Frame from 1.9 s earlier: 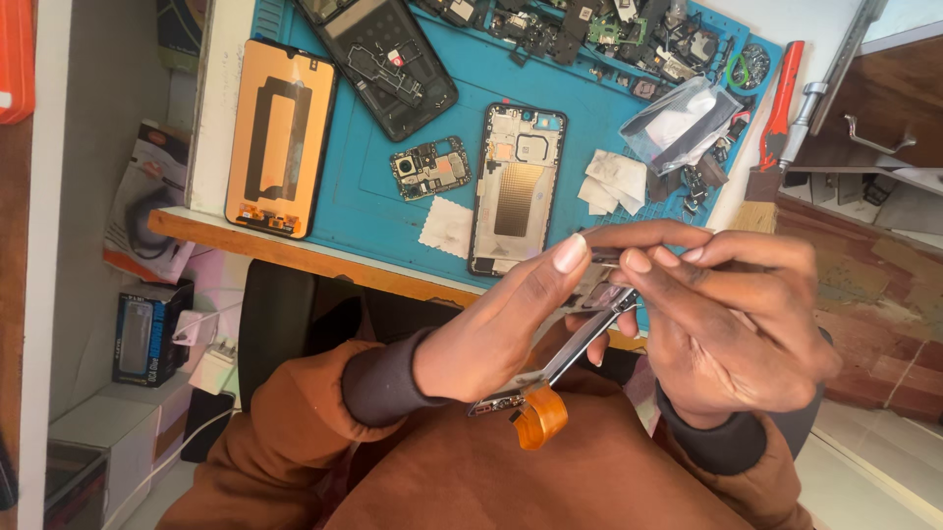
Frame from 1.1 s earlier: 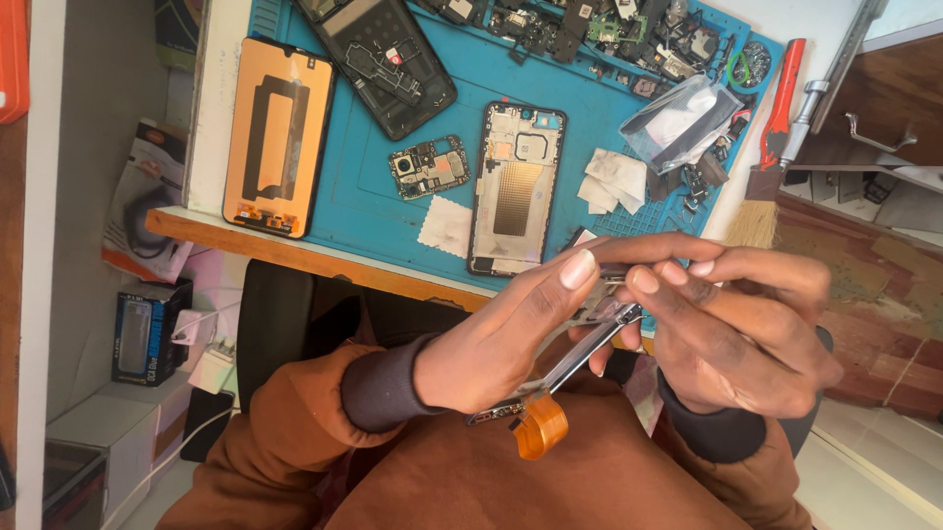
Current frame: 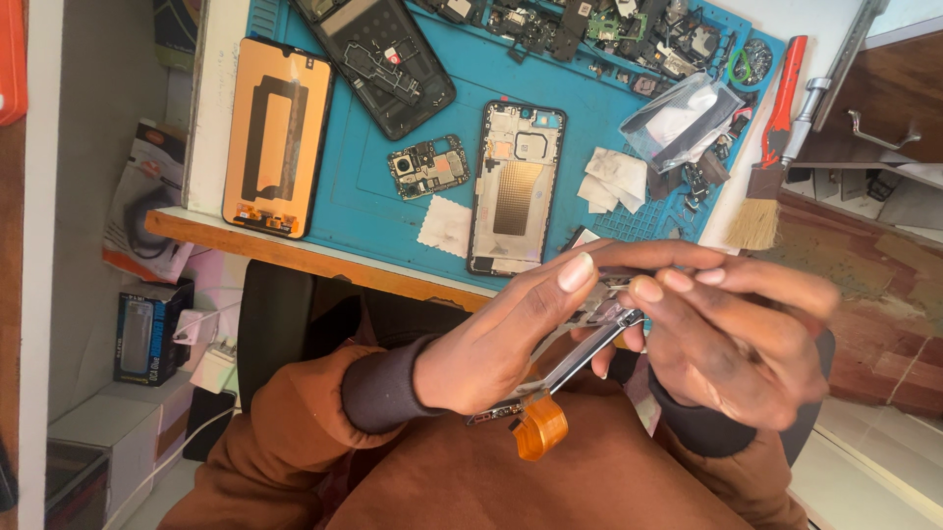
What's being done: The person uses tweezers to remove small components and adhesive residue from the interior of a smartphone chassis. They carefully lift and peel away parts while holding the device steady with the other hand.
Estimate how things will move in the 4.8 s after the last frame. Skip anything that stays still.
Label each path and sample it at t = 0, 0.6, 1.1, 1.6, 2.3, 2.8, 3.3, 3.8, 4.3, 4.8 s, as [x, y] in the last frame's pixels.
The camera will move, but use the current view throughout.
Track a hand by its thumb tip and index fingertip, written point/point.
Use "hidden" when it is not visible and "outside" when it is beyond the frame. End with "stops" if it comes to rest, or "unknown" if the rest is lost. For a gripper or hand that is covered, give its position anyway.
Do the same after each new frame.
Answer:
phone chassis with orange flex cable: [566, 346] [568, 326] [568, 321] [567, 323] stops
metal tweezers: [622, 289] [627, 275] [607, 272] [606, 272] stops
left hand: [582, 245]/[689, 267] [556, 235]/[658, 224] [565, 242]/[649, 229] [562, 241]/[652, 230] [561, 243]/[643, 247] stops
right hand: [622, 297]/[647, 288] [627, 276]/[655, 255] [608, 285]/[627, 258] [607, 282]/[626, 256] [605, 282]/[616, 267] stops

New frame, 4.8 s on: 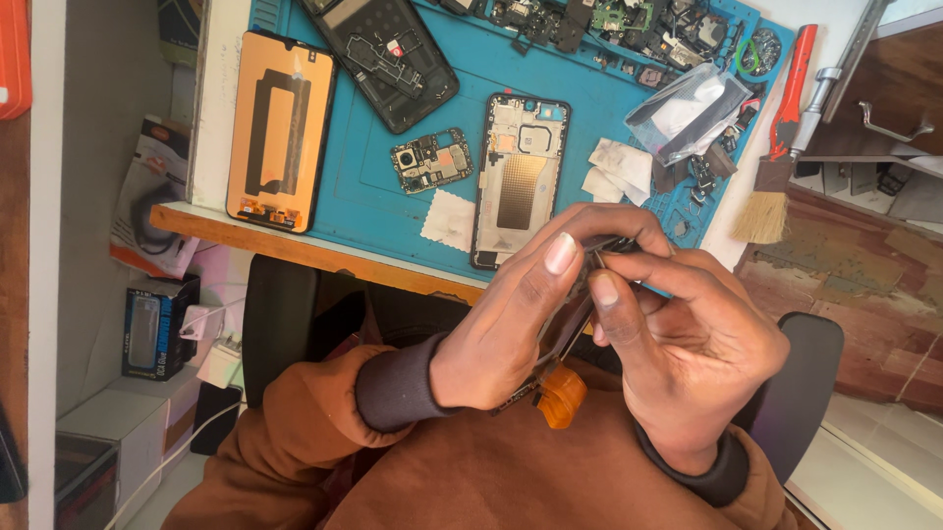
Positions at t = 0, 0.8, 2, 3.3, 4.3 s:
phone chassis with orange flex cable: [567, 321] [565, 323] [588, 295] [559, 320] [554, 312]
metal tweezers: [601, 265] [597, 264] hidden [602, 272] [584, 354]
left hand: [560, 236]/[641, 244] [549, 240]/[634, 252] [570, 278]/[628, 223] [514, 221]/[621, 223] [515, 243]/[615, 209]
right hand: [603, 276]/[619, 256] [597, 279]/[614, 266] [595, 278]/[623, 266] [612, 287]/[621, 248] [577, 296]/[581, 264]

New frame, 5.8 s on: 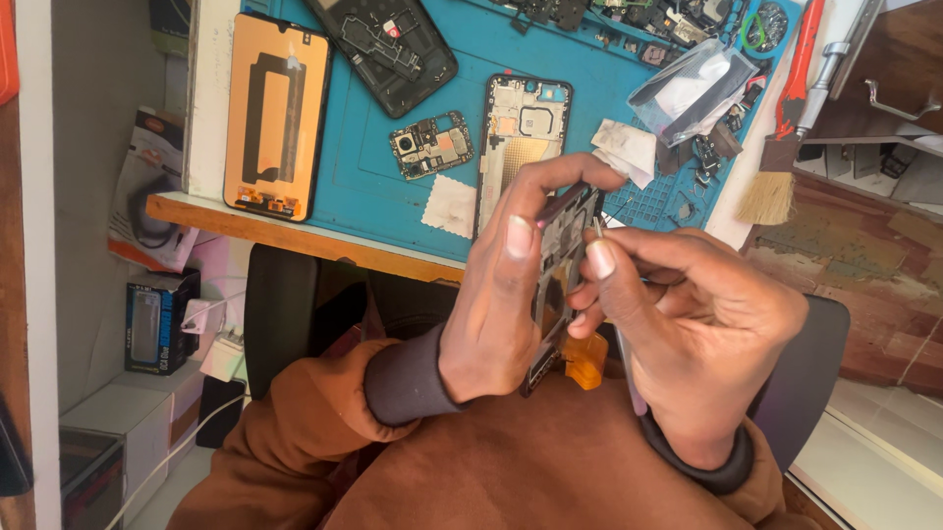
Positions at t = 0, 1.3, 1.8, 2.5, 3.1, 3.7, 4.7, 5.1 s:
phone chassis with orange flex cable: [558, 286] [568, 263] [564, 271] [561, 293] [571, 285] [573, 316] [571, 308] [568, 289]
metal tweezers: [620, 331] [609, 357] [604, 343] [629, 335] [677, 330] [704, 307] [677, 293] [653, 291]
left hand: [515, 211]/[606, 193] [536, 236]/[598, 189] [530, 231]/[600, 185] [516, 204]/[609, 202] [569, 221]/[615, 185] [518, 188]/[630, 226] [607, 274]/[617, 263] [618, 272]/[625, 261]
right hand: [601, 252]/[610, 227] [577, 274]/[579, 251] [590, 257]/[587, 242] [612, 253]/[617, 249] [692, 272]/[668, 282] [721, 290]/[699, 284] [657, 286]/[704, 266] [640, 293]/[679, 266]

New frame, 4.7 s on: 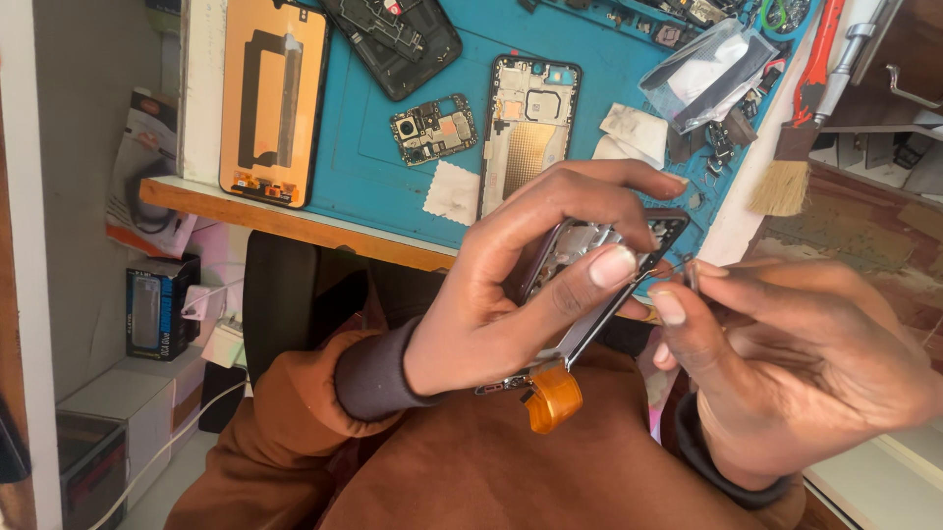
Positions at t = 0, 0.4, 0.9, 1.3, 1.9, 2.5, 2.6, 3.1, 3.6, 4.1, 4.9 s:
phone chassis with orange flex cable: [581, 302] [574, 280] [569, 267] [560, 263] [581, 236] [545, 267] [539, 271] [534, 279] [518, 273] [552, 293] [393, 265]
metal tweezers: [693, 287] [666, 284] [663, 284] [712, 293] [712, 322] [722, 298] [727, 290] [706, 296] [708, 332] [710, 370] hidden
left hand: [620, 266]/[630, 254] [632, 264]/[639, 253] [623, 258]/[636, 249] [617, 251]/[630, 242] [620, 281]/[639, 251] [601, 247]/[614, 221] [598, 244]/[606, 221] [571, 261]/[580, 243] [618, 329]/[613, 270] [632, 308]/[609, 280] [437, 194]/[413, 174]
right hand: [671, 279]/[724, 258] [652, 286]/[695, 258] [650, 285]/[686, 265] [664, 275]/[700, 255] [655, 278]/[691, 261] [649, 263]/[665, 257] [656, 264]/[666, 256] [727, 263]/[702, 260] [658, 311]/[681, 293] [640, 324]/[669, 303] [669, 202]/[679, 185]

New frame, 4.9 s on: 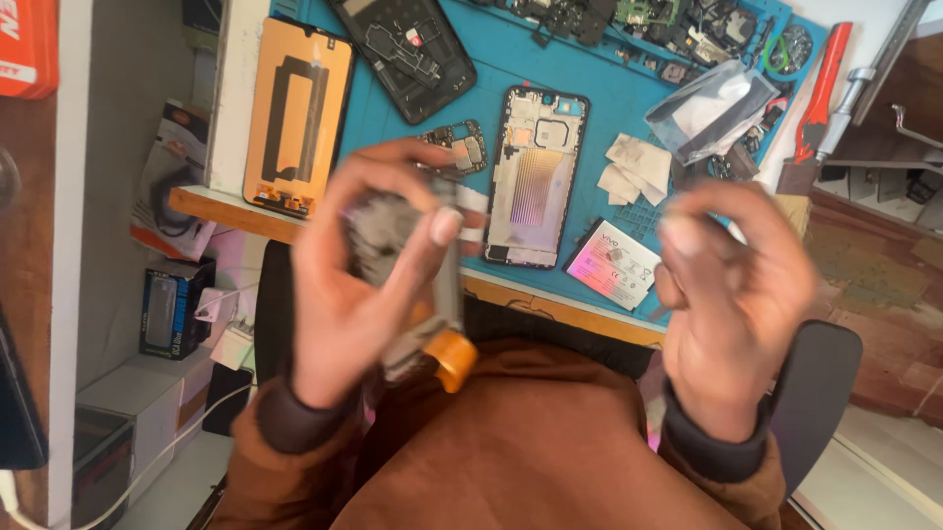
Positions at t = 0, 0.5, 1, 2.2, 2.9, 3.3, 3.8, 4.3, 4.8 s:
phone chassis with orange flex cable: [413, 287] [429, 240] [417, 215] [437, 197] stops
metal tweezers: hidden hidden [585, 147] [700, 160] [717, 201] [727, 235] [732, 266] [732, 270] [748, 268]
purple-edged phone chassis: [535, 178] [535, 178] [522, 164] [591, 179] [621, 207] [629, 217] [614, 239] [612, 241] [596, 235]
left hand: [451, 218]/[429, 198] [471, 190]/[419, 120] [499, 257]/[443, 104] [533, 254]/[522, 147] [581, 233]/[604, 119] [601, 247]/[611, 105] [575, 227]/[589, 187] [581, 225]/[584, 199] [557, 208]/[549, 174]
right hand: [669, 233]/[680, 217] [568, 142]/[576, 132] [552, 155]/[556, 142] [622, 175]/[630, 160] [618, 213]/[625, 191] [621, 208]/[633, 182] [633, 245]/[642, 215] [623, 248]/[635, 220] [682, 263]/[692, 170]

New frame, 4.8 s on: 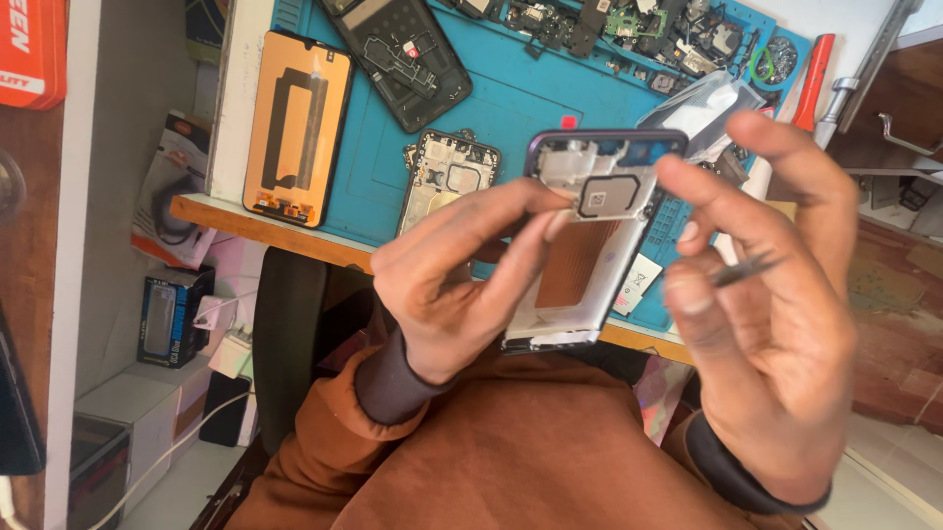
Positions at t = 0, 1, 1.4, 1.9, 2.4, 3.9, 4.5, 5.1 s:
metal tweezers: [732, 274] [640, 249] [634, 248] [612, 241] [612, 241] [610, 227] [600, 232] [588, 236]
purple-edged phone chassis: [586, 243] [594, 246] [591, 244] [591, 245] [589, 245] [595, 249] [580, 260] [567, 261]
left hand: [551, 217]/[542, 185] [544, 232]/[537, 213] [542, 232]/[535, 213] [545, 233]/[539, 214] [543, 232]/[536, 213] [564, 239]/[544, 163] [555, 220]/[546, 172] [551, 211]/[538, 178]
right hand: [670, 270]/[678, 181] [628, 245]/[632, 222] [628, 240]/[634, 222] [609, 245]/[631, 221] [602, 244]/[631, 224] [614, 234]/[637, 199] [608, 241]/[628, 206] [594, 247]/[613, 209]

